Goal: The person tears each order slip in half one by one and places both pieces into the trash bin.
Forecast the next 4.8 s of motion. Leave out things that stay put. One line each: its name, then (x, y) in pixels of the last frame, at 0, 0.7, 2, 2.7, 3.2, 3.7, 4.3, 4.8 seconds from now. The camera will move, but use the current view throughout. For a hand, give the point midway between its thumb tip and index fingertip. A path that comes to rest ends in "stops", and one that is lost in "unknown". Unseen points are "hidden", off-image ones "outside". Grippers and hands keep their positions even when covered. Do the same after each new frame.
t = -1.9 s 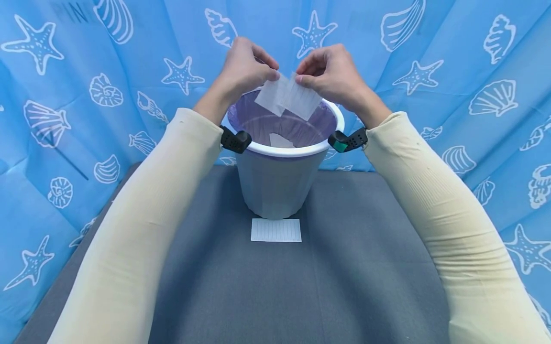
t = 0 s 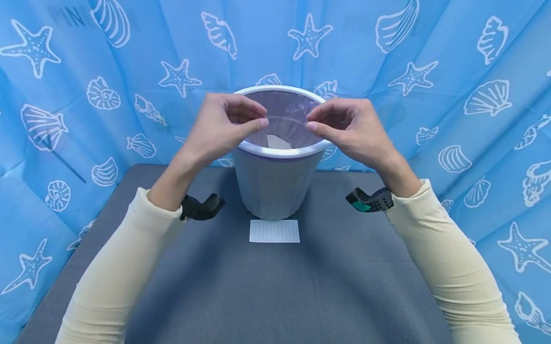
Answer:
left hand: (272, 119) (274, 149) (269, 195) (265, 208) (264, 219) (263, 225) (263, 228) (264, 231)
right hand: (313, 125) (311, 157) (305, 199) (304, 215) (301, 224) (298, 229) (294, 229) (294, 232)

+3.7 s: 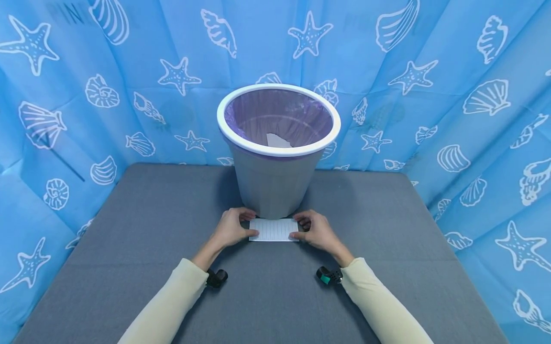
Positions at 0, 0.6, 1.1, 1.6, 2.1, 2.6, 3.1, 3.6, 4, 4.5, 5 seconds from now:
left hand: (262, 224) (262, 227) (264, 230) (265, 232) (272, 228) (275, 226) (281, 220) (283, 214) (283, 212) (282, 211) (281, 207)
right hand: (297, 228) (294, 229) (294, 231) (291, 229) (292, 228) (291, 227) (288, 224) (287, 215) (286, 213) (284, 212) (283, 208)

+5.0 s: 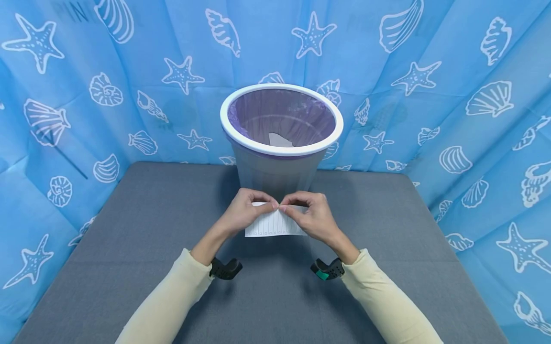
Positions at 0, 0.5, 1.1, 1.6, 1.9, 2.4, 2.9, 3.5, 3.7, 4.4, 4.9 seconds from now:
white lined order slip: (277, 222) (276, 217) (276, 215) (272, 212) (269, 212) (264, 211) (254, 211) (253, 203) (252, 196) (252, 141) (260, 111)
torn half of white order slip: hidden hidden hidden hidden hidden hidden (291, 213) (298, 197) (301, 187) (309, 144) (311, 117)
left hand: (283, 206) (281, 201) (281, 199) (278, 198) (276, 197) (274, 196) (270, 194) (270, 186) (269, 176) (269, 117) (276, 84)
right hand: (285, 208) (285, 203) (287, 202) (288, 201) (289, 202) (290, 202) (291, 200) (301, 183) (304, 172) (310, 125) (310, 97)

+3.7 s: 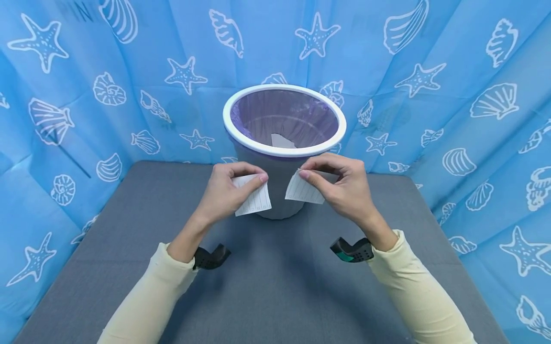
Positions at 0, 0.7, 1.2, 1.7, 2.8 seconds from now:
white lined order slip: (254, 197) (254, 141) (263, 111) (265, 93) (275, 127)
torn half of white order slip: (304, 188) (313, 145) (314, 118) (314, 99) (307, 103)
left hand: (271, 177) (272, 118) (279, 85) (280, 64) (281, 78)
right hand: (307, 173) (313, 126) (313, 98) (311, 77) (306, 84)

